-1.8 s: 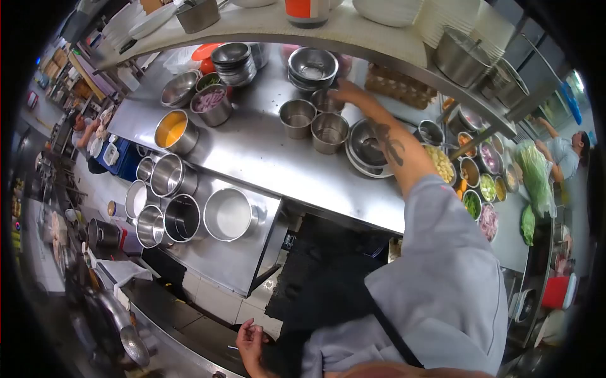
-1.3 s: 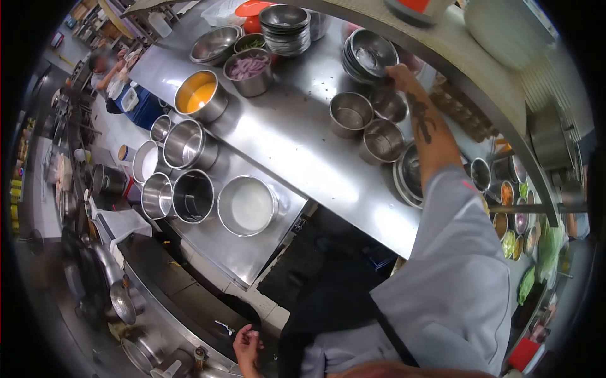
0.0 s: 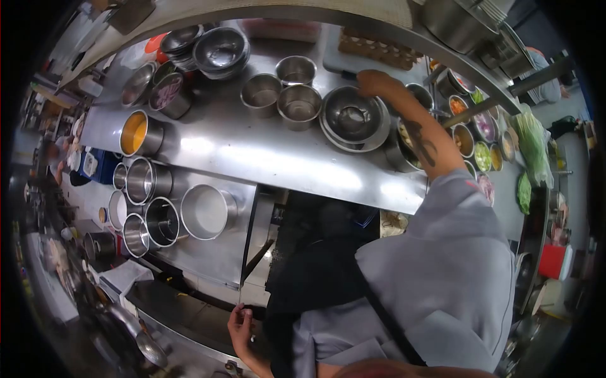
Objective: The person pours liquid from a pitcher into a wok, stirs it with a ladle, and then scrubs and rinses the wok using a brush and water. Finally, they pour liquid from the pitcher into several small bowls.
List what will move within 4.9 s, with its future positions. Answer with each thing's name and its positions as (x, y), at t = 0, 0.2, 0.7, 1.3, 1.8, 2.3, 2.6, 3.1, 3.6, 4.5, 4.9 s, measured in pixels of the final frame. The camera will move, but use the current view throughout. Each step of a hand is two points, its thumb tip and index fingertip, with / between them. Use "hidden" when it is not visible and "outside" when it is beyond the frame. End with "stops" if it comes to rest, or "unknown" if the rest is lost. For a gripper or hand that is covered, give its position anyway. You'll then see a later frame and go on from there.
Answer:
clear plastic pitcher: outside outside outside outside outside outside outside outside (162, 328) (180, 127) (169, 118)
small steel canister: (261, 94) (261, 94) (270, 73) hidden hidden hidden hidden hidden (274, 72) stops
small steel canister: (299, 106) (299, 106) (303, 91) hidden hidden hidden hidden hidden (302, 91) stops
small steel canister: (295, 72) (295, 72) (308, 58) hidden hidden hidden hidden hidden (309, 60) stops
left hand: (249, 310)/(243, 303) (248, 312)/(242, 306) (260, 331)/(253, 326) outside outside outside outside outside (139, 350)/(142, 350) (143, 129)/(143, 132) (134, 118)/(136, 121)
right hand: (361, 91)/(361, 84) (327, 87)/(314, 73) (294, 80)/(283, 75) (210, 182)/(207, 181) outside outside outside outside (190, 347)/(183, 339) (208, 132)/(210, 118) (194, 124)/(194, 109)

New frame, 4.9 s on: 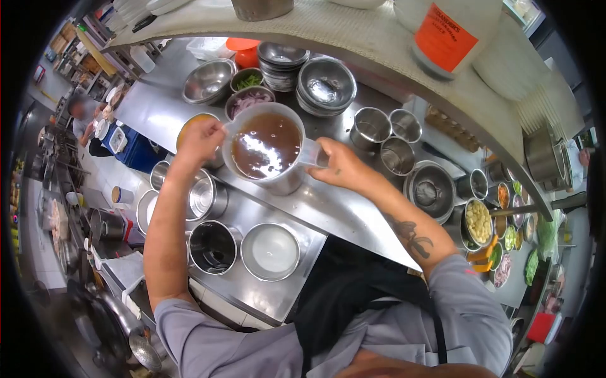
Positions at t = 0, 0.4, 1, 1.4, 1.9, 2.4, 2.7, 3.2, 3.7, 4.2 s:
small steel bowl: (327, 83) (327, 82) (364, 73) (350, 239) outside outside outside stops
left hand: (225, 131)/(225, 135) (211, 150)/(214, 151) (244, 331)/(245, 326) outside outside outside outside outside outside outside
right hand: (312, 173)/(312, 153) (328, 115)/(332, 108) (382, 81)/(377, 73) (386, 233)/(384, 227) outside/(219, 376) outside outside outside outside outside

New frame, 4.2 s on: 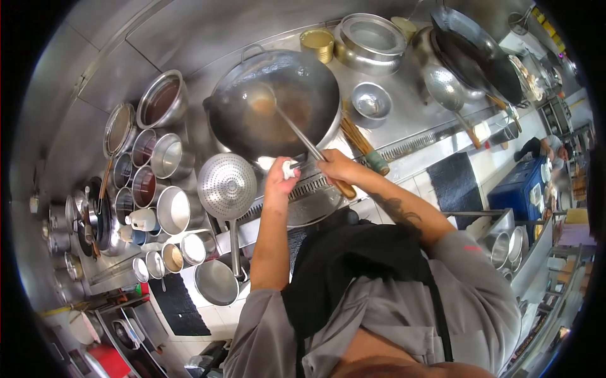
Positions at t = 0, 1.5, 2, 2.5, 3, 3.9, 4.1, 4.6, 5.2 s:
black wok: (275, 104) (306, 81) (316, 76) (320, 69) (325, 60) (307, 64) (299, 68) (298, 72) (295, 74)
steel ladle with wooden handle: (300, 135) (336, 117) (353, 109) (362, 100) (369, 89) (395, 106) (419, 110) (427, 92) (427, 115)
small white cloth: (287, 169) (326, 137) (348, 122) (362, 111) (384, 95) (343, 99) (327, 101) (328, 105) (319, 112)
left hand: (287, 156)/(286, 158) (319, 134)/(320, 137) (335, 119)/(335, 122) (345, 110)/(341, 112) (360, 98)/(352, 96) (319, 97)/(316, 99) (309, 99)/(306, 101) (308, 104)/(308, 106) (303, 106)/(303, 107)
right hand: (316, 164)/(318, 168) (368, 160)/(366, 149) (385, 150)/(382, 144) (395, 144)/(391, 137) (402, 138)/(396, 129) (435, 138)/(428, 123) (459, 142)/(451, 126) (467, 124)/(459, 107) (466, 153)/(458, 132)

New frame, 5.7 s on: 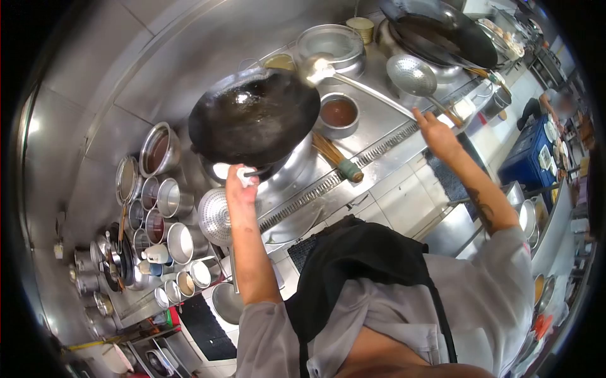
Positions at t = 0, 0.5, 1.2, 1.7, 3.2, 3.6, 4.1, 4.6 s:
small steel bowl: (338, 113) (338, 113) (338, 113) (338, 113) (435, 167) (474, 308) (459, 370) (462, 371)
black wok: (255, 117) (249, 139) (253, 136) stops
steel ladle with wooden handle: (374, 94) (275, 136) (283, 177) stops
small white cloth: (237, 174) (251, 197) (255, 242) (254, 248) stops
left hand: (240, 163)/(241, 165) (254, 188)/(255, 190) (263, 247)/(241, 242) (251, 163)/(250, 156) (416, 130)/(417, 129) (482, 275)/(482, 272) (471, 350)/(472, 348) (471, 356)/(472, 354)
right hand: (429, 130)/(417, 109) (317, 161)/(308, 147) (340, 169)/(342, 160) (375, 151)/(374, 151) (445, 197)/(442, 197) (464, 329)/(461, 327) outside outside

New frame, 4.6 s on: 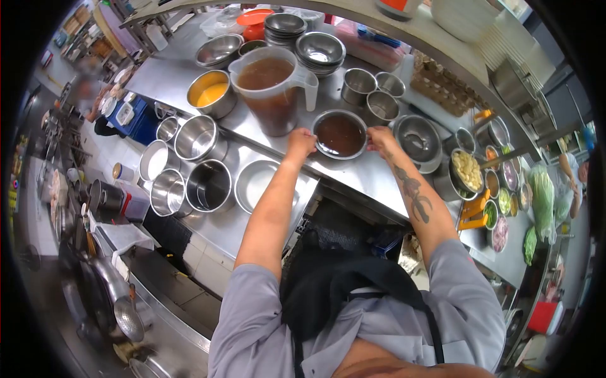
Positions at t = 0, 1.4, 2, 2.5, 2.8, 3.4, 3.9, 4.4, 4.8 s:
small steel bowl: (340, 134) (289, 202) hidden hidden hidden hidden hidden hidden hidden
metal valve lever: hidden (235, 325) (240, 337) (242, 373) outside hidden hidden hidden hidden
left hand: (316, 135)/(313, 135) (237, 317)/(239, 322) (236, 323)/(234, 328) outside outside outside outside outside outside
right hand: (366, 129)/(364, 131) (310, 286)/(307, 275) (238, 326)/(229, 320) outside outside outside outside outside outside

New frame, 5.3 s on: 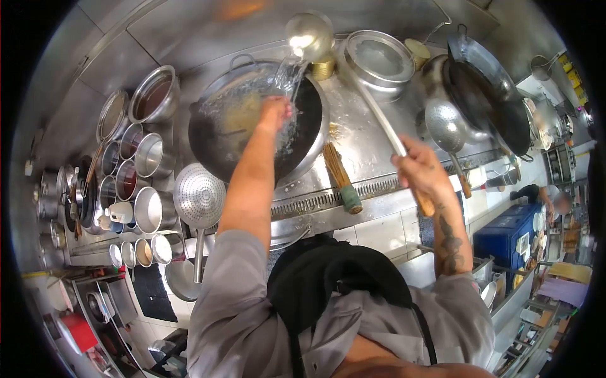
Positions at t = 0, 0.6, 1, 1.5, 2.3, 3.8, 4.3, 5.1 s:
steel ladle with wooden handle: (371, 106) (401, 87) (385, 102) (373, 84) (405, 85) (403, 83) (346, 137) (281, 167)
left hand: (288, 99)/(287, 98) (255, 114)/(257, 116) (280, 104)/(281, 108) (271, 91)/(275, 97) (253, 116)/(256, 121) (248, 116)/(251, 120) (279, 119)/(281, 119) (279, 134)/(281, 137)
right hand: (394, 160)/(387, 143) (405, 100)/(402, 103) (421, 126)/(401, 122) (396, 140)/(392, 122) (421, 96)/(411, 96) (416, 95)/(409, 95) (382, 168)/(364, 161) (291, 199)/(291, 190)

